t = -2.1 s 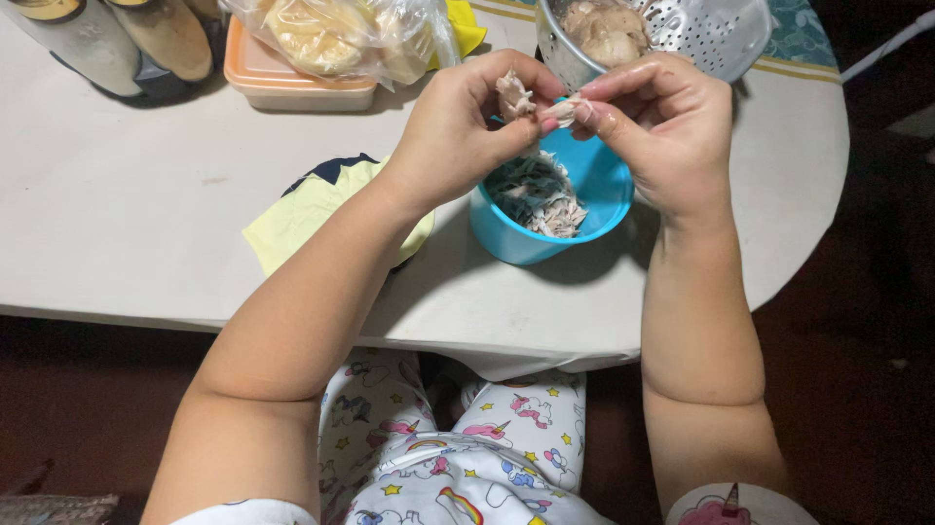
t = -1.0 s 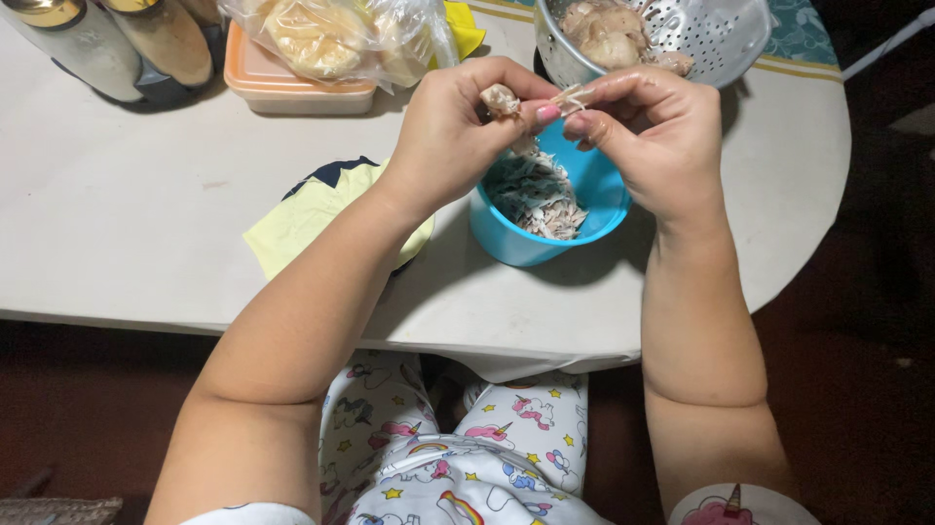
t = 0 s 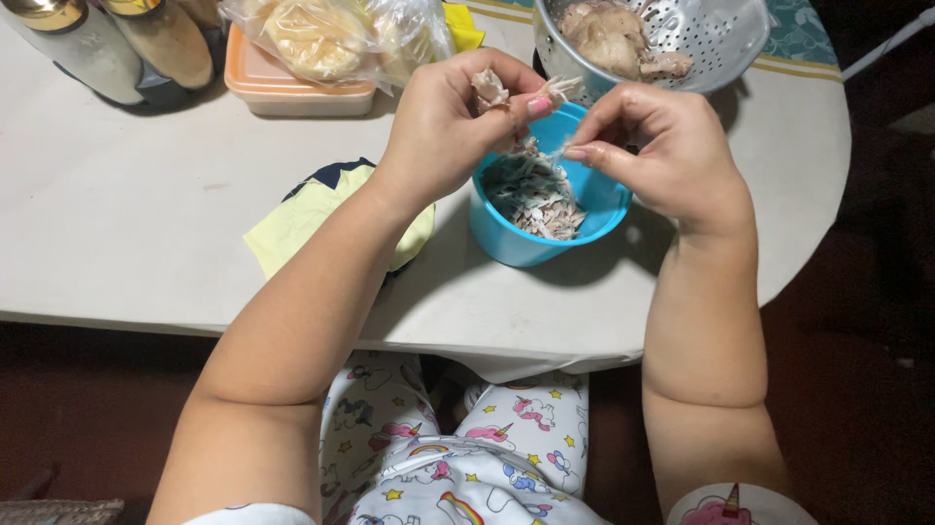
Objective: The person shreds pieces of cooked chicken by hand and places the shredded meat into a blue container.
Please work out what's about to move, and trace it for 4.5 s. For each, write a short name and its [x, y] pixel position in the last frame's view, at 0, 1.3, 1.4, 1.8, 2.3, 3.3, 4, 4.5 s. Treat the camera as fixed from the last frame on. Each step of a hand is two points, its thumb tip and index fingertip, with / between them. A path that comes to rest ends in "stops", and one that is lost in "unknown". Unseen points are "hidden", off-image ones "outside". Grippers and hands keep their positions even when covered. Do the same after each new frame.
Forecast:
piece of cooked chicken: [497, 90] [493, 97] [495, 98] [507, 112] [505, 112] [507, 115] [492, 105] [510, 120]
left hand: [542, 104]/[537, 98] [542, 110]/[540, 108] [544, 111]/[542, 109] [550, 126]/[544, 124] [545, 128]/[538, 121] [554, 130]/[543, 114] [544, 122]/[533, 114] [546, 137]/[542, 123]
right hand: [578, 155]/[583, 142] [570, 164]/[568, 148] [567, 170]/[572, 132] [569, 124]/[573, 116] [566, 123]/[567, 118] [568, 113]/[580, 110] [572, 153]/[576, 139] [573, 121]/[580, 121]

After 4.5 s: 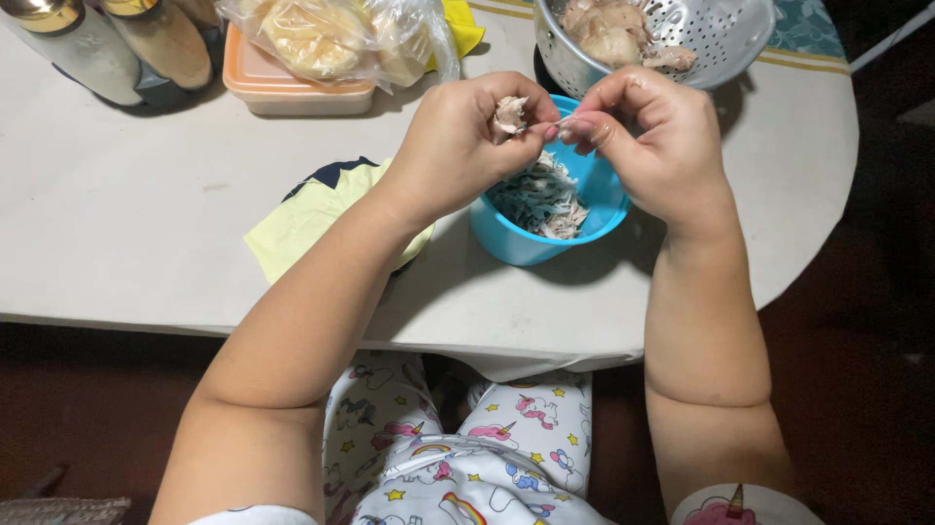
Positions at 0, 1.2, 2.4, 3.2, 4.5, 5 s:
piece of cooked chicken: [513, 117] [496, 90] [544, 113] [555, 108] [482, 260] [482, 268]
small strip of cooked chicken: hidden hidden hidden hidden [582, 83] [553, 97]
left hand: [549, 134]/[546, 120] [536, 94]/[530, 82] [534, 108]/[549, 15] [556, 108]/[558, 80] [531, 74]/[501, 86] [465, 264]/[448, 253]
right hand: [577, 117]/[584, 117] [681, 67]/[693, 71] [553, 134]/[568, 99] [574, 104]/[578, 96] [601, 87]/[608, 89] [574, 104]/[584, 99]

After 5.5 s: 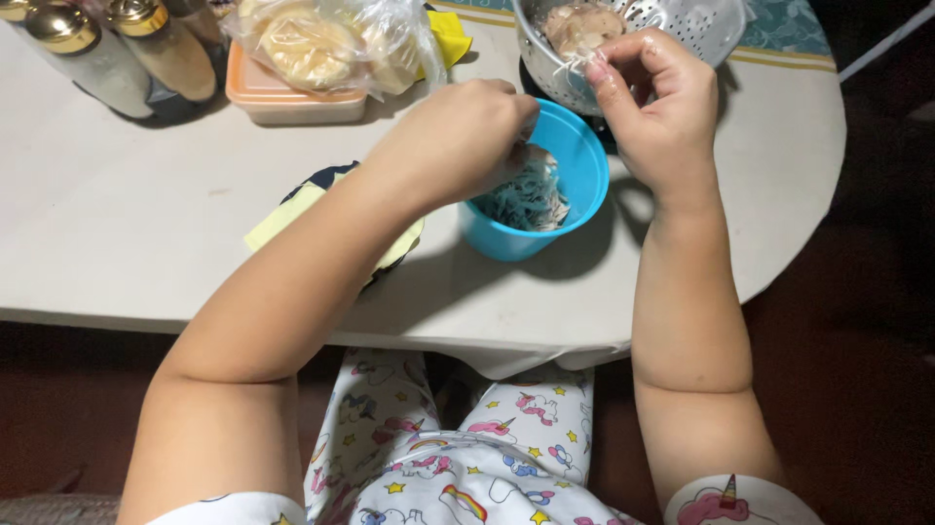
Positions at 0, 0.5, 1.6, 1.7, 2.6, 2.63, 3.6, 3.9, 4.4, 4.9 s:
small strip of cooked chicken: [579, 64] [542, 99] [512, 111] [509, 106] [531, 102] [533, 100] [523, 96] [524, 102] [526, 109] [534, 107]
left hand: [537, 160]/[517, 135] [530, 130]/[528, 82] [512, 117]/[511, 105] [513, 117]/[511, 104] [522, 124]/[526, 84] [523, 125]/[527, 84] [504, 99]/[502, 80] [508, 106]/[507, 83] [515, 117]/[511, 98] [520, 116]/[514, 103]
right hand: [591, 64]/[601, 65] [556, 104]/[553, 93] [543, 164]/[557, 144] [547, 150]/[544, 138] [529, 104]/[542, 98] [532, 105]/[542, 99] [552, 138]/[564, 129] [550, 179]/[545, 146] [534, 127]/[553, 97] [542, 113]/[546, 104]

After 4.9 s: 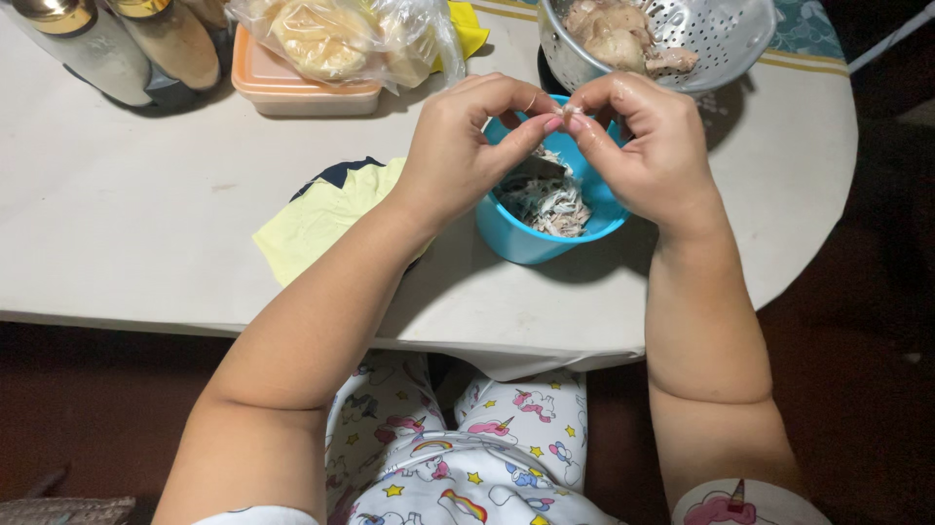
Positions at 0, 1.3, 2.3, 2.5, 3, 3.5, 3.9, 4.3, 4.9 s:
small strip of cooked chicken: [567, 114] [569, 110] [597, 105] [579, 111] [562, 115] [615, 87] [576, 136] [568, 141] [562, 131]
left hand: [552, 124]/[545, 110] [557, 125]/[547, 115] [567, 161]/[552, 137] [559, 134]/[553, 118] [552, 137]/[546, 124] [560, 170]/[544, 161] [557, 155]/[543, 135] [553, 169]/[544, 145] [559, 144]/[551, 120]
right hand: [573, 120]/[579, 110] [571, 116]/[586, 121] [596, 115]/[600, 101] [582, 122]/[584, 111] [566, 123]/[569, 112] [610, 88]/[622, 93] [587, 135]/[578, 127] [579, 135]/[589, 126] [569, 140]/[577, 128]

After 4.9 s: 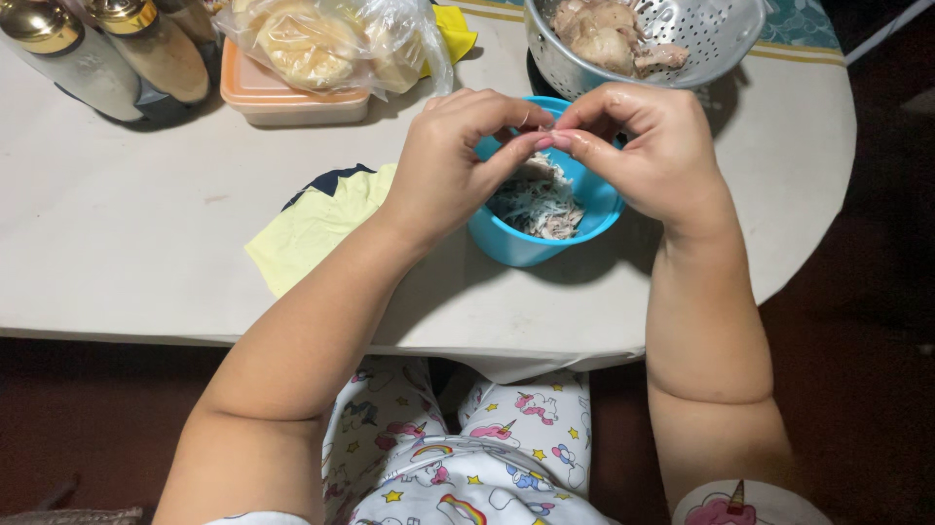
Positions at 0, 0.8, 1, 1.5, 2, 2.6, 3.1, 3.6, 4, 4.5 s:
piece of cooked chicken: hidden hidden hidden hidden hidden [532, 152] [546, 146] [548, 131] [546, 124] [517, 132]
small strip of cooked chicken: [549, 133] [534, 116] [538, 123] [551, 144] [583, 122] hidden hidden hidden hidden hidden
left hand: [547, 146]/[538, 122] [534, 126]/[529, 114] [535, 135]/[533, 123] [538, 155]/[535, 144] [541, 186]/[527, 171] [525, 120]/[533, 103] [510, 101]/[517, 76] [533, 143]/[540, 85] [540, 141]/[538, 91] [534, 125]/[542, 78]
right hand: [558, 141]/[565, 129] [570, 168]/[580, 158] [572, 142]/[575, 131] [560, 140]/[567, 135] [595, 128]/[614, 122] [550, 165]/[558, 150] [557, 161]/[573, 141] [573, 137]/[580, 92] [564, 129]/[569, 121] [594, 98]/[601, 87]

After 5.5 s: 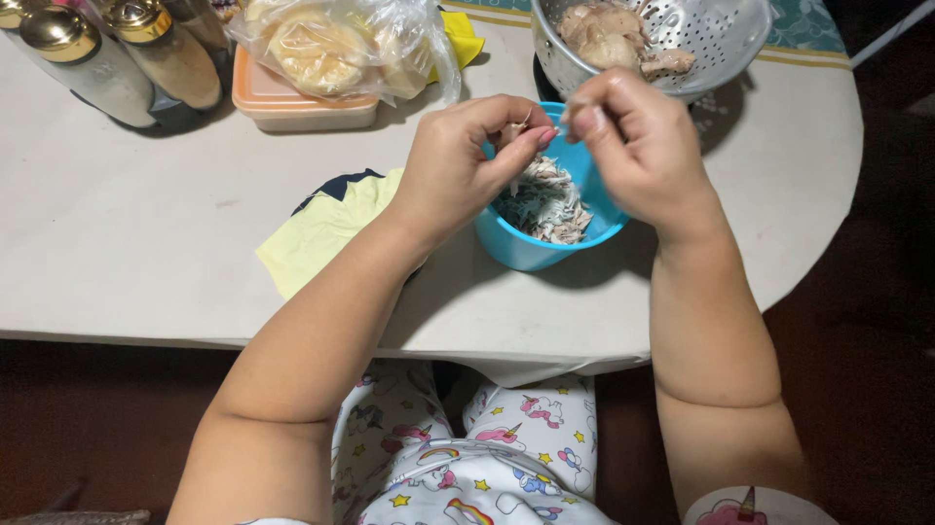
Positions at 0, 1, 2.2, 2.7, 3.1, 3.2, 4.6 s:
piece of cooked chicken: [517, 134] [556, 135] [553, 129] [551, 116] [501, 169] [506, 171] [541, 119]
right hand: [576, 110]/[575, 125] [567, 152]/[567, 129] [559, 133]/[565, 125] [599, 117]/[598, 116] [583, 157]/[585, 140] [582, 164]/[566, 149] [555, 123]/[563, 115]

